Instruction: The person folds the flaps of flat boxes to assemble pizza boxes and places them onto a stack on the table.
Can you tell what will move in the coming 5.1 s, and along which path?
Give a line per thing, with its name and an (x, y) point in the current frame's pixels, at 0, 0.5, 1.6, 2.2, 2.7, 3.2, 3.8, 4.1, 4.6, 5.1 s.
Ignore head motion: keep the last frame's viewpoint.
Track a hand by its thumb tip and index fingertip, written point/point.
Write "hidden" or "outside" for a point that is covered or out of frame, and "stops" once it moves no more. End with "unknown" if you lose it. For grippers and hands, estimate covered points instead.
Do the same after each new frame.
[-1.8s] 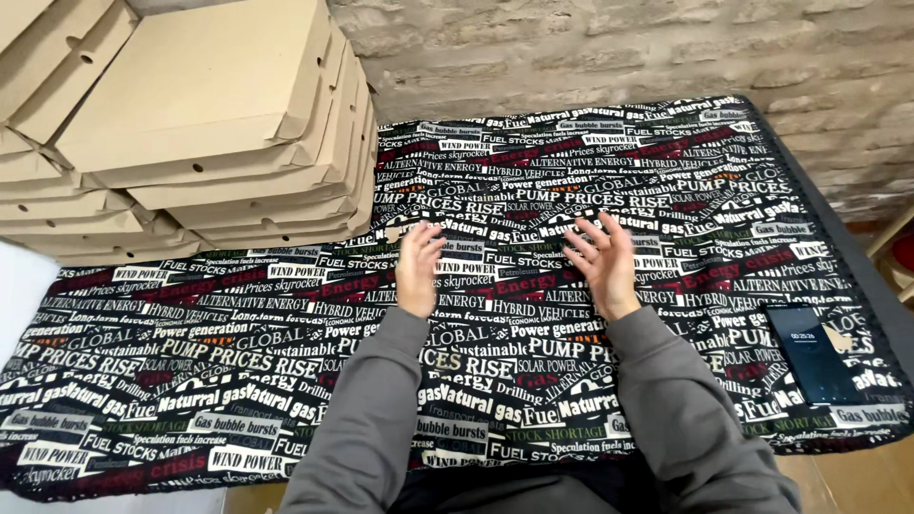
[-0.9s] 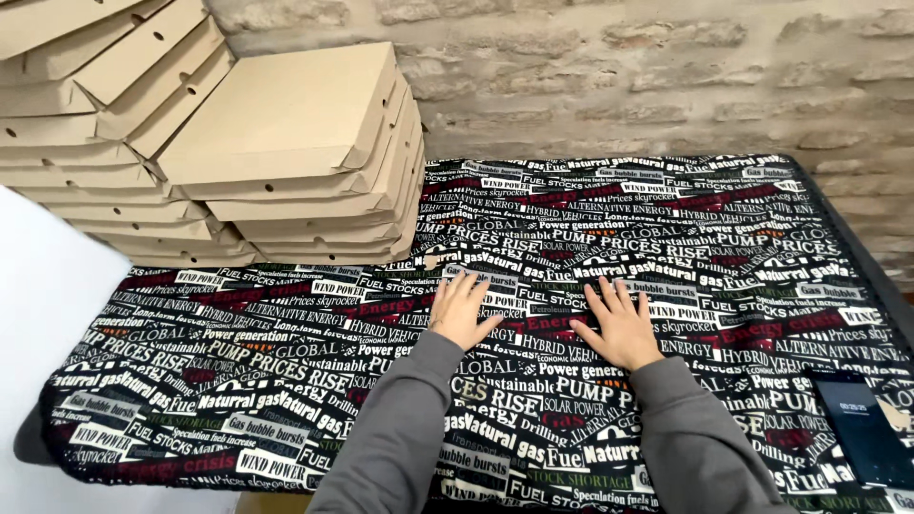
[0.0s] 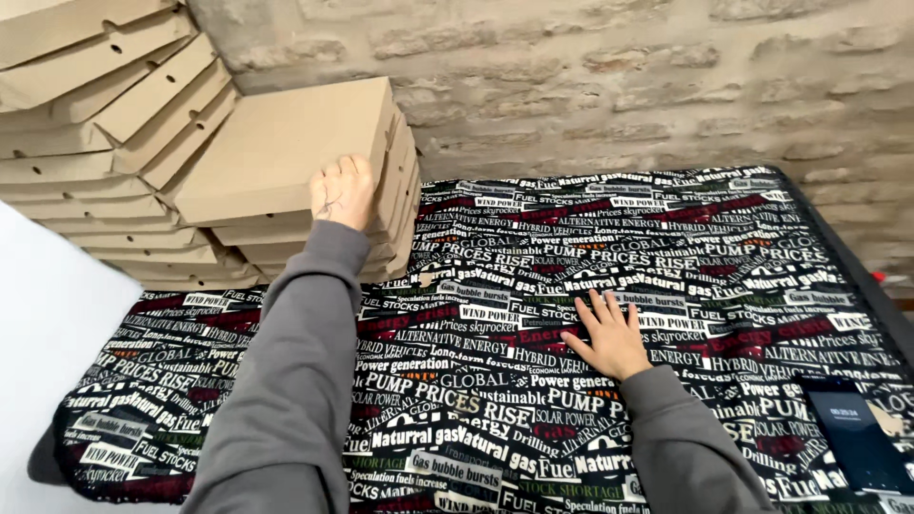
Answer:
cardboard pizza box lid: (286, 154) (499, 162) (556, 278) (533, 222) (366, 179) (540, 267) (507, 356) (509, 361) (500, 377) (494, 381)
cardboard pizza box base tray: hidden hidden hidden (557, 311) (624, 254) (650, 247) stops
left hand: (357, 174)/(351, 164) (482, 257)/(481, 243) (501, 344)/(502, 312) (440, 290)/(441, 278) (390, 282)/(379, 271) (458, 320)/(453, 298) (432, 306)/(418, 290) (423, 317)/(432, 284) (426, 303)/(425, 299) (416, 290)/(422, 284)
right hand: (564, 336)/(576, 302) (607, 301)/(613, 283) (655, 287)/(659, 276) (607, 329)/(627, 308) (698, 311)/(710, 304) (680, 288)/(679, 274) (598, 350)/(593, 318) (590, 332)/(598, 294) (589, 305)/(592, 277) (577, 286)/(572, 285)

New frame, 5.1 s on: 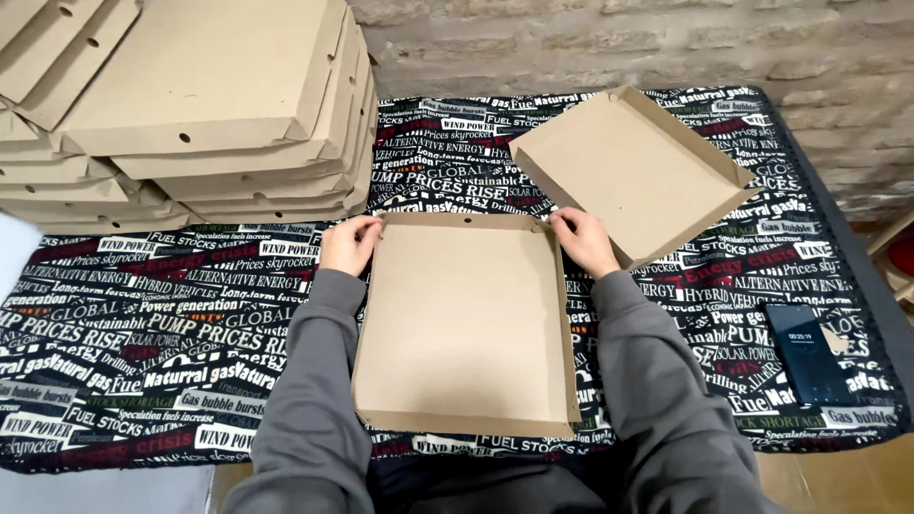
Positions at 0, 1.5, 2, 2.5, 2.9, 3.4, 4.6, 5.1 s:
cardboard pizza box lid: (464, 321) (469, 323) (467, 323) (472, 319) (477, 322) (479, 293) (481, 289) (471, 286)
cardboard pizza box base tray: (633, 174) (633, 174) (633, 174) (633, 174) (634, 173) (651, 171) (636, 170) (634, 174)
left hand: (375, 227)/(381, 220) (386, 237)/(384, 227) (368, 245)/(370, 240) (368, 243)/(366, 233) (379, 288)/(354, 266) (372, 293)/(362, 271) (397, 385)/(403, 384) (390, 399)/(381, 388)
right hand: (551, 219)/(546, 218) (549, 231)/(541, 220) (550, 231)/(543, 226) (556, 232)/(550, 223) (579, 227)/(583, 201) (615, 227)/(615, 216) (620, 231)/(619, 223) (615, 229)/(619, 226)

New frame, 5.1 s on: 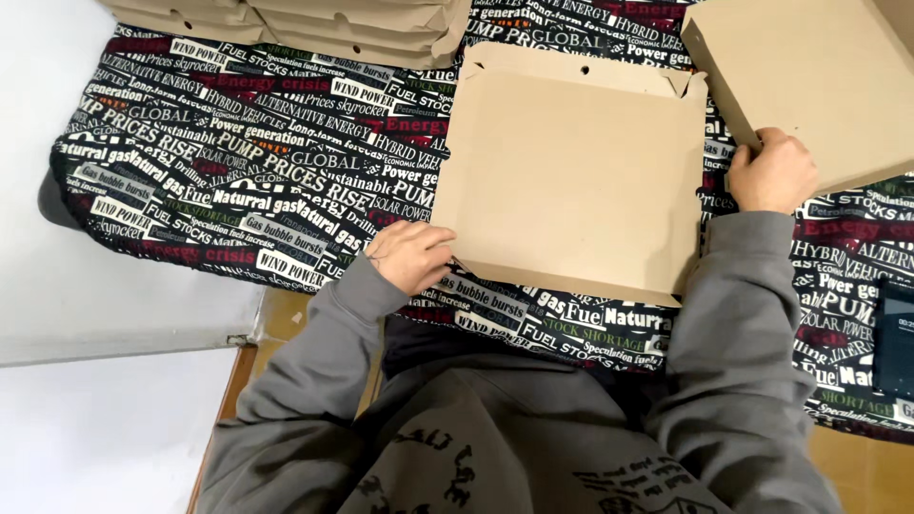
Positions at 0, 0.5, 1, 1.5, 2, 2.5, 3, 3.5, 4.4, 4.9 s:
cardboard pizza box lid: (574, 171) (602, 162) (605, 37) (654, 24) (674, 14) (669, 72) stops
cardboard pizza box base tray: (814, 79) (875, 64) (788, 83) (604, 245) (606, 273) (575, 265) (582, 253) (565, 256) (590, 242) (589, 243)
left hand: (449, 270)/(443, 258) (473, 255)/(495, 236) (533, 134)/(548, 119) (516, 97)/(535, 78) (557, 101)/(546, 66) (482, 182)/(476, 143) (496, 145)/(489, 140) (491, 138)/(489, 129) (461, 322)/(457, 281) (460, 326)/(457, 324)
right hand: (750, 149)/(756, 146) (804, 142)/(800, 128) (765, 186)/(750, 174) (628, 374)/(613, 356) (644, 386)/(625, 372) (687, 308)/(682, 277) (699, 177)/(707, 157) (708, 169)/(710, 159) (737, 282)/(749, 278) (690, 381)/(685, 381)

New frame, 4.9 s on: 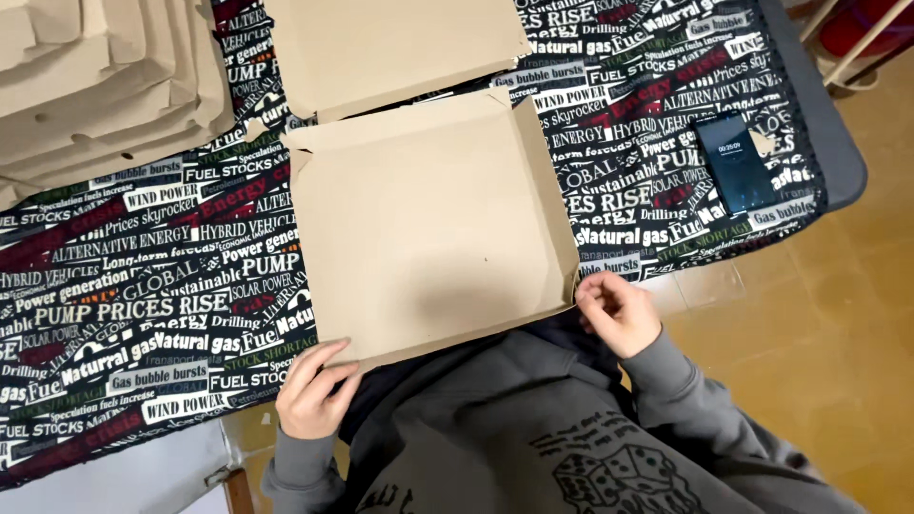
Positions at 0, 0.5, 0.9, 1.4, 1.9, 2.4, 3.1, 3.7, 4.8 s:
cardboard pizza box base tray: (433, 228) (431, 232) (439, 235) (431, 225) (436, 229) (444, 228) (445, 230) (401, 211) (408, 223)
left hand: (360, 368)/(356, 368) (360, 375)/(363, 372) (360, 374)/(365, 374) (365, 374)/(370, 372) (383, 377)/(388, 378) (390, 377)/(390, 373) (397, 376)/(398, 376) (485, 316)/(482, 302) (489, 256)/(480, 249)
right hand: (581, 296)/(580, 296) (584, 286)/(589, 284) (594, 297)/(592, 282) (590, 293)/(592, 292) (588, 270)/(602, 281) (607, 277)/(613, 271) (608, 264)/(615, 263) (549, 274)/(561, 277) (558, 315)/(566, 294)

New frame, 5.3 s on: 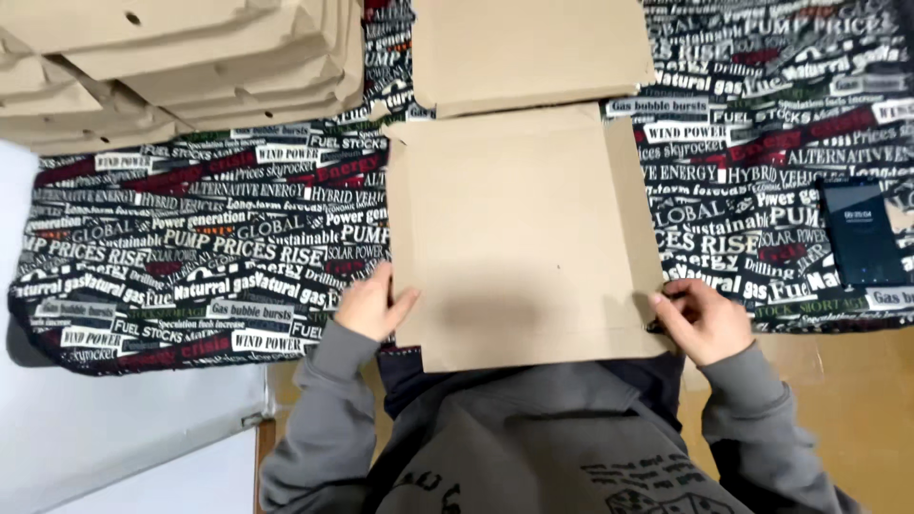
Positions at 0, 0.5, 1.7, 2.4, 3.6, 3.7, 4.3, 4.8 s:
cardboard pizza box base tray: (526, 240) (543, 214) (519, 13) stops
cardboard pizza box lid: hidden outside outside outside (541, 240) (542, 239) (649, 96) (879, 49)
left hand: (416, 290)/(392, 279) (392, 256)/(397, 236) outside (218, 52)/outside (432, 324)/(403, 272) (431, 318)/(411, 272) (410, 284)/(370, 224) (429, 207)/(418, 183)
right hand: (655, 301)/(670, 295) (701, 274)/(691, 268) (654, 74)/(669, 52) (656, 70)/(666, 54) (658, 242)/(670, 188) (661, 240)/(666, 186) (752, 226)/(792, 165) (863, 155)/outside

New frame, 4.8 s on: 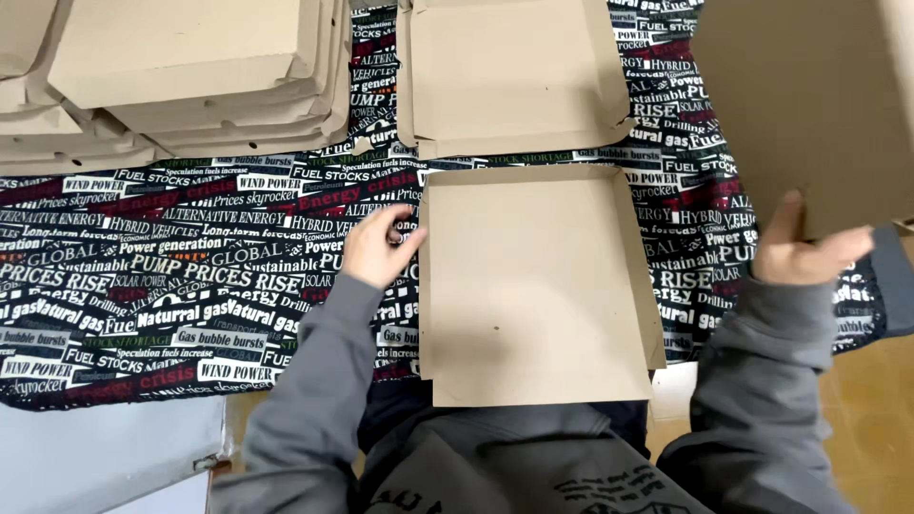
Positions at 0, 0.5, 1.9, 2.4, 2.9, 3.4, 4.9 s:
cardboard pizza box lid: (807, 107) (713, 99) (699, 98) (699, 98) (699, 98) (715, 83) (689, 142)
cardboard pizza box base tray: (537, 286) (541, 284) (527, 303) (527, 304) (527, 302) (519, 260) (500, 55)
left hand: (422, 231)/(411, 209) (424, 199)/(427, 196) (424, 191)/(415, 188) (420, 188)/(428, 182) (420, 204)/(400, 210) (405, 232)/(410, 229) (496, 147)/(493, 120)
right hand: (801, 193)/(861, 185) (714, 154)/(704, 136) (618, 181)/(614, 173) (610, 181)/(603, 174) (640, 181)/(642, 152) (701, 145)/(709, 143) (674, 219)/(680, 210)

